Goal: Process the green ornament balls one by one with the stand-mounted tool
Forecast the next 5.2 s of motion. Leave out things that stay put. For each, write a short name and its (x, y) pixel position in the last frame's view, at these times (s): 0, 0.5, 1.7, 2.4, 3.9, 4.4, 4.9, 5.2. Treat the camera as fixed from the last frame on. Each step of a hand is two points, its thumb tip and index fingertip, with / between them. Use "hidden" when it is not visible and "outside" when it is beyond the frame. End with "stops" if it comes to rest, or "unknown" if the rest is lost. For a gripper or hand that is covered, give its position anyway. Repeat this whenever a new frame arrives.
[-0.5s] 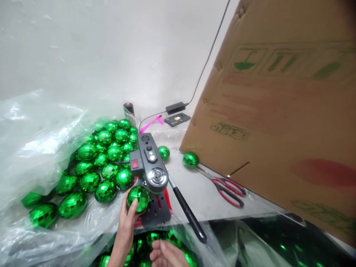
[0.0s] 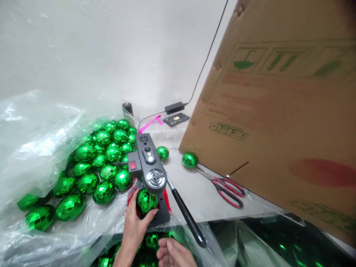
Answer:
green faceted ornament ball: (147, 200) (154, 202) (157, 201) (157, 202) hidden hidden hidden hidden
green faceted ornament ball: (104, 192) (104, 192) (104, 192) (104, 192) (104, 192) (105, 192) (129, 200) (145, 200)
left hand: (150, 205)/(137, 189) (160, 206)/(149, 187) (162, 208)/(151, 187) (162, 208)/(151, 187) (145, 248)/(146, 233) (111, 197)/(105, 182) (122, 197)/(123, 190) (151, 205)/(139, 188)

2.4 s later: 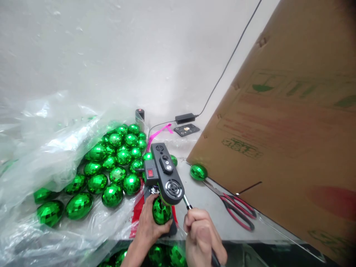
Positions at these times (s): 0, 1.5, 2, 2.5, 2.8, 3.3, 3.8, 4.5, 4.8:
green faceted ornament ball: (112, 195) (112, 195) (113, 194) (136, 206) (153, 208) (162, 210) stops
black-handled drill press lever: (201, 231) (205, 225) (201, 226) (203, 222) (204, 222) (205, 224) (206, 228) (201, 230) (201, 231)
left hand: (167, 218)/(157, 195) (145, 259)/(148, 243) (117, 199)/(113, 184) (130, 201)/(129, 194) (157, 214)/(146, 194) (163, 215)/(155, 194) (166, 222)/(157, 195) stops
right hand: (197, 222)/(187, 240) (201, 210)/(192, 237) (199, 214)/(192, 239) (200, 203)/(191, 231) (201, 206)/(189, 228) (198, 210)/(189, 231) (201, 212)/(190, 234) (198, 222)/(187, 241) (199, 222)/(187, 240)

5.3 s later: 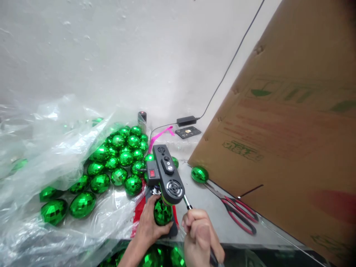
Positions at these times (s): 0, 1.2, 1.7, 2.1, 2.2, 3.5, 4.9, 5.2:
green faceted ornament ball: (133, 185) (133, 185) (133, 185) (133, 185) (135, 184) (156, 208) (162, 212) (162, 212)
black-handled drill press lever: (201, 231) hidden hidden hidden hidden (205, 224) (201, 228) (200, 228)

